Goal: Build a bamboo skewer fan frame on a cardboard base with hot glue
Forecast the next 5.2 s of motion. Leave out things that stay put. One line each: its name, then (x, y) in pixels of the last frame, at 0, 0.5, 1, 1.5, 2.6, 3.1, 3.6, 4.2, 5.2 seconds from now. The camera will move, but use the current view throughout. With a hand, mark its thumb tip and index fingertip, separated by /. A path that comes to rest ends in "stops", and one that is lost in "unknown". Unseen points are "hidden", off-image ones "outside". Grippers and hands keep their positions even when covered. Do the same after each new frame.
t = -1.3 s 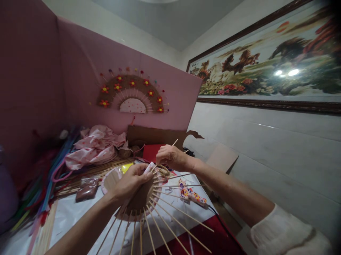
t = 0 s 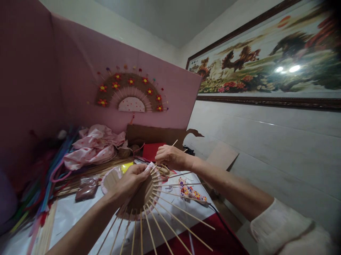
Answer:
bamboo skewer fan frame on cardboard base: (149, 196) (150, 197) (149, 197) (149, 196) (149, 198) (149, 198) (142, 191) (145, 192) (146, 195)
left hand: (155, 169)/(155, 174) (154, 175)/(154, 174) (153, 175)/(155, 174) (152, 174)/(154, 172) (150, 174)/(151, 177) (153, 174)/(151, 178) (145, 168)/(144, 169) (148, 168)/(148, 170) (150, 171)/(149, 172)
right hand: (158, 160)/(162, 168) (161, 160)/(164, 168) (161, 162)/(160, 167) (165, 153)/(163, 154) (164, 161)/(164, 168) (163, 163)/(161, 167) (182, 144)/(179, 144) (161, 161)/(159, 162) (158, 167)/(165, 170)

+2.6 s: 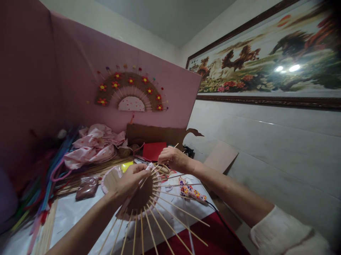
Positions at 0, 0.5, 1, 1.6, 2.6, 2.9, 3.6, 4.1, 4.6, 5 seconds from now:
bamboo skewer fan frame on cardboard base: (149, 196) (149, 197) (142, 190) (145, 191) (146, 193) stops
left hand: (150, 172)/(151, 175) (153, 173)/(151, 176) (145, 167)/(144, 168) (148, 167)/(148, 169) (150, 169)/(149, 171) (149, 169)/(149, 169) (153, 173)/(152, 170) stops
right hand: (164, 160)/(163, 167) (163, 162)/(161, 166) (182, 143)/(179, 143) (161, 160)/(159, 161) (158, 166)/(165, 169) (157, 167)/(163, 169) (160, 165)/(160, 168) (157, 168)/(161, 171) stops

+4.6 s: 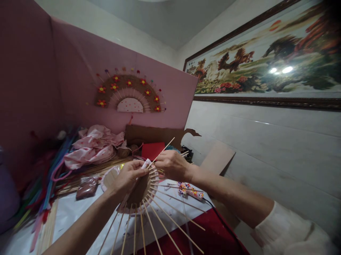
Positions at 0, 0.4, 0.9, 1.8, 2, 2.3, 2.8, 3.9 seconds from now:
bamboo skewer fan frame on cardboard base: (147, 191) (147, 192) (145, 191) (142, 187) (142, 187) (139, 185) (143, 189) (144, 191)
left hand: (152, 170)/(150, 168) (153, 172)/(151, 168) (149, 170)/(148, 167) (146, 165)/(145, 163) (146, 166)/(146, 163) (144, 164)/(143, 163) (147, 167)/(147, 164) (150, 170)/(150, 166)
right hand: (155, 170)/(159, 170) (156, 169)/(160, 170) (158, 165)/(157, 167) (166, 148)/(165, 150) (165, 148)/(164, 151) (177, 137)/(174, 137) (175, 143)/(175, 143) (174, 149)/(176, 151)

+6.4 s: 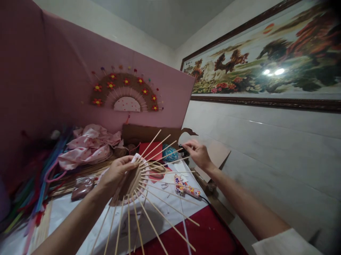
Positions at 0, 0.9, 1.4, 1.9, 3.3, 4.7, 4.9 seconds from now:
bamboo skewer fan frame on cardboard base: (139, 185) (175, 174) (176, 179) (173, 177) (150, 204) (152, 207) (152, 207)
floral hot glue gun: (185, 188) (191, 187) (194, 186) (228, 176) (172, 166) (176, 171) (176, 171)
left hand: (141, 164)/(141, 162) (169, 162)/(171, 161) (171, 169)/(171, 166) (165, 163)/(167, 163) (158, 180)/(157, 178) (156, 186)/(160, 183) (156, 187)/(161, 182)

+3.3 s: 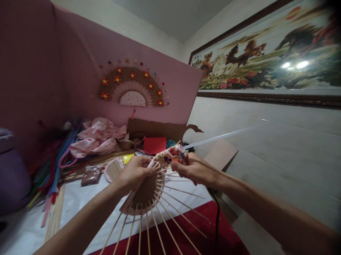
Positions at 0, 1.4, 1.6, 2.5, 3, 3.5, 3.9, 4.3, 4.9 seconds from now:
floral hot glue gun: (173, 157) (177, 162) stops
left hand: (159, 171)/(159, 170) (158, 177)/(162, 174) stops
right hand: (170, 163)/(181, 174) (172, 172)/(186, 179) (172, 171)/(185, 179) (173, 174)/(188, 178) (173, 171)/(187, 178) (173, 170)/(186, 178) (174, 169)/(187, 177) (175, 169)/(185, 177) (174, 168)/(178, 177)

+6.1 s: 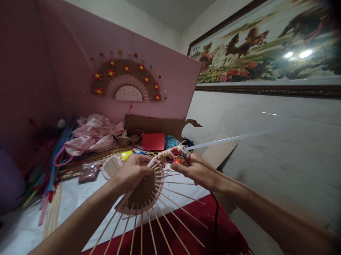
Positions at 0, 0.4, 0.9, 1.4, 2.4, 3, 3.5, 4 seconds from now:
right hand: (170, 164)/(173, 171) (171, 165)/(182, 172) (171, 165)/(185, 173) (170, 166)/(184, 173) (170, 166)/(180, 175) (171, 165)/(187, 173) (166, 168)/(179, 175) (166, 169)/(178, 175)

